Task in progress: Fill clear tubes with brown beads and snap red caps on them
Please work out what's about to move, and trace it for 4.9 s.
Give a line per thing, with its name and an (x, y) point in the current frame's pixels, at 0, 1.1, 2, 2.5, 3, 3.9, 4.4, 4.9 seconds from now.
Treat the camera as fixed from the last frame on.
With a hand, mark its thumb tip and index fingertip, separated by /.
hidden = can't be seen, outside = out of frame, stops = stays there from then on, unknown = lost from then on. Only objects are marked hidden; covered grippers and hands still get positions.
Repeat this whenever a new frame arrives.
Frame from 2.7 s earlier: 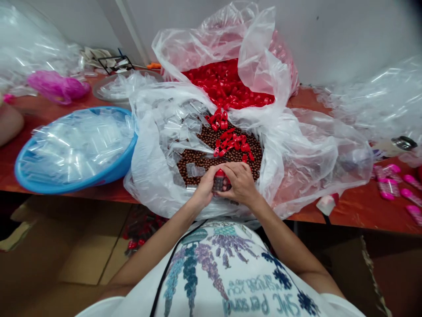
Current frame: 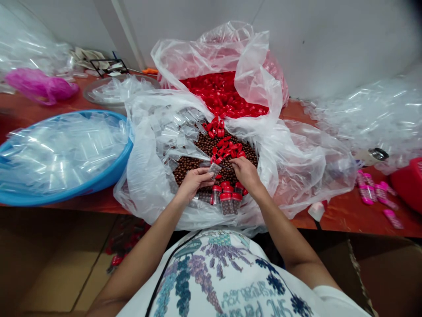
clear bead tube: (213, 172) (209, 174) (217, 179) (217, 182) (219, 192) (219, 192) (217, 194) hidden
red cap: (232, 161) (214, 165) (222, 171) (219, 173) (216, 182) (219, 183) (218, 184) hidden
left hand: (215, 175)/(215, 171) (213, 178)/(213, 168) (219, 183)/(220, 171) (220, 184)/(220, 172) (214, 174)/(223, 175) (219, 174)/(225, 173) (216, 177)/(224, 174) (220, 194)/(210, 192)
right hand: (233, 164)/(228, 162) (218, 172)/(215, 162) (227, 174)/(222, 166) (216, 191)/(221, 169) (215, 198)/(215, 180) (214, 201)/(219, 178) (217, 206)/(219, 179) (226, 209)/(233, 180)

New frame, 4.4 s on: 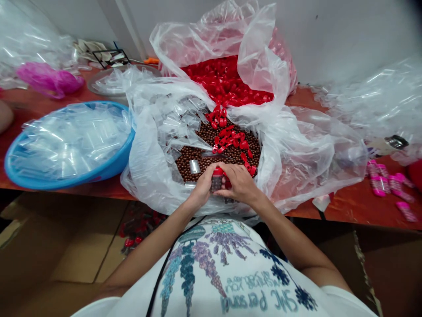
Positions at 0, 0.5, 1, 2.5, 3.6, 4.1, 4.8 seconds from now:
clear bead tube: hidden hidden hidden hidden (180, 184) (213, 179) (228, 165)
red cap: hidden hidden hidden hidden (242, 186) (247, 182) (254, 173)
left hand: (216, 164)/(224, 162) (220, 182)/(211, 180) (232, 184)/(226, 173) unknown
right hand: (216, 193)/(219, 167) (226, 197)/(233, 168) (227, 193)/(235, 164) (184, 186)/(181, 181) (179, 198)/(171, 196) (252, 182)/(247, 179) (259, 177)/(254, 173)

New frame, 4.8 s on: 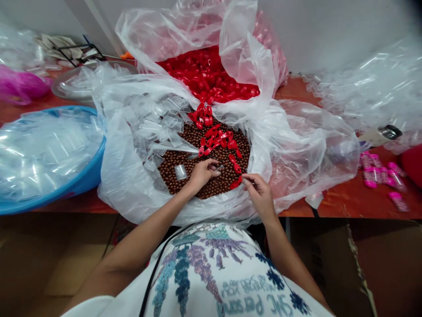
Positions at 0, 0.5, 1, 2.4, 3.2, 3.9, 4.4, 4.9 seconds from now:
clear bead tube: (216, 168) (210, 172) (202, 176) (205, 180) (205, 181) (205, 183) (206, 185) (198, 195)
red cap: (237, 168) (234, 162) (228, 161) (211, 167) (214, 161) (198, 169) (201, 171) (199, 183)
red cap: (236, 183) (224, 188) stops
left hand: (221, 174)/(219, 164) (213, 174)/(212, 166) (203, 184)/(205, 172) (203, 187)/(204, 176) (202, 188)/(204, 176) (203, 188)/(203, 176) (199, 183)/(204, 179) (197, 179)/(206, 178)
right hand: (247, 181)/(242, 177) (235, 168)/(234, 161) (229, 169)/(229, 160) (214, 173)/(210, 165) (218, 171)/(214, 161) (202, 191)/(202, 170) (206, 193)/(205, 172) (201, 202)/(200, 179)

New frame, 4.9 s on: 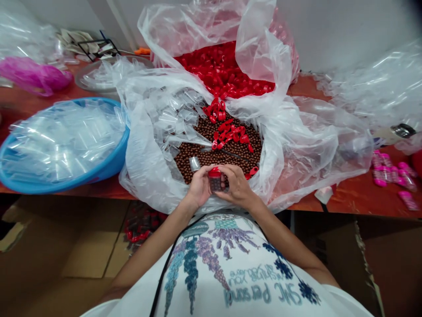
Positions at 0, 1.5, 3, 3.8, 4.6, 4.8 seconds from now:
clear bead tube: (194, 164) (207, 167) (239, 164) (226, 167) (228, 173) (228, 176)
red cap: (253, 172) (247, 175) (248, 175) (244, 163) (239, 160) (230, 163)
left hand: (213, 168)/(222, 167) (208, 170)/(208, 167) (243, 165)/(240, 163) (228, 170)/(229, 165) (228, 177)/(229, 170) (230, 180)/(231, 172)
right hand: (217, 190)/(218, 168) (253, 171)/(245, 170) (253, 175)/(247, 170) (246, 166)/(243, 163) (240, 161)/(238, 152) (234, 163)/(229, 155)

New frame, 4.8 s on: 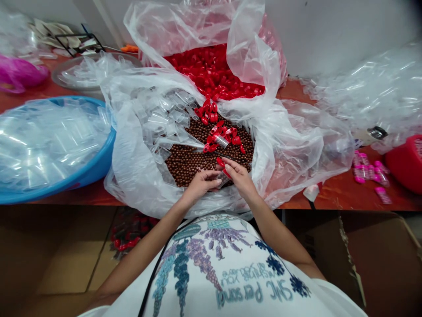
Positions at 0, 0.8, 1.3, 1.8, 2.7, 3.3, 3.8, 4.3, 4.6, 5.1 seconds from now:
clear bead tube: (221, 178) (217, 175) (216, 178) (214, 184) (207, 185) (203, 181) (205, 185) (209, 185) (215, 179) (212, 180)
red cap: (223, 166) (214, 163) (211, 164) (209, 171) (207, 173) (204, 168) (206, 175) (209, 176) (211, 169) (213, 170)
left hand: (223, 182)/(224, 174) (219, 178)/(219, 170) (216, 179)/(215, 171) (200, 162)/(219, 170) (205, 164)/(215, 173) (201, 156)/(217, 162) (206, 164)/(214, 178) (206, 165)/(217, 164) (216, 166)/(220, 163) (211, 164)/(216, 160)
right hand: (227, 165)/(222, 158) (222, 171)/(218, 163) (213, 185)/(214, 164) (213, 192)/(213, 170) (209, 194)/(210, 169) (206, 193)/(208, 160) (208, 193)/(205, 169) (210, 194)/(209, 172) (210, 190)/(216, 165) (209, 188)/(212, 167)

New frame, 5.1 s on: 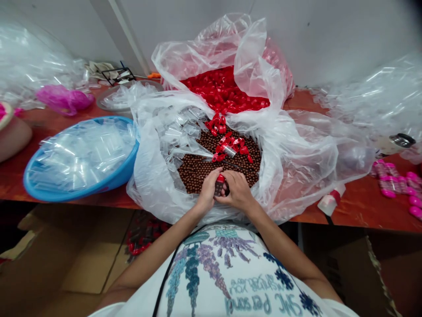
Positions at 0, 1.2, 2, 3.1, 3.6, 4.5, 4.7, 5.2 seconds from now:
clear bead tube: hidden (198, 172) (224, 170) (229, 174) (229, 178) (228, 181) stops
red cap: (249, 158) (253, 155) (257, 149) (244, 165) (235, 168) (232, 175) (229, 174) (228, 174)
left hand: (219, 171)/(223, 168) (196, 175)/(199, 167) (227, 176)/(227, 166) (228, 181)/(228, 169) (229, 184)/(229, 173) (228, 187)/(228, 175) stops
right hand: (216, 195)/(220, 175) (259, 156)/(254, 147) (255, 155)/(255, 147) (246, 169)/(243, 162) (239, 172)/(235, 165) (238, 173)/(231, 172) (232, 179)/(228, 172) (229, 182)/(226, 168)

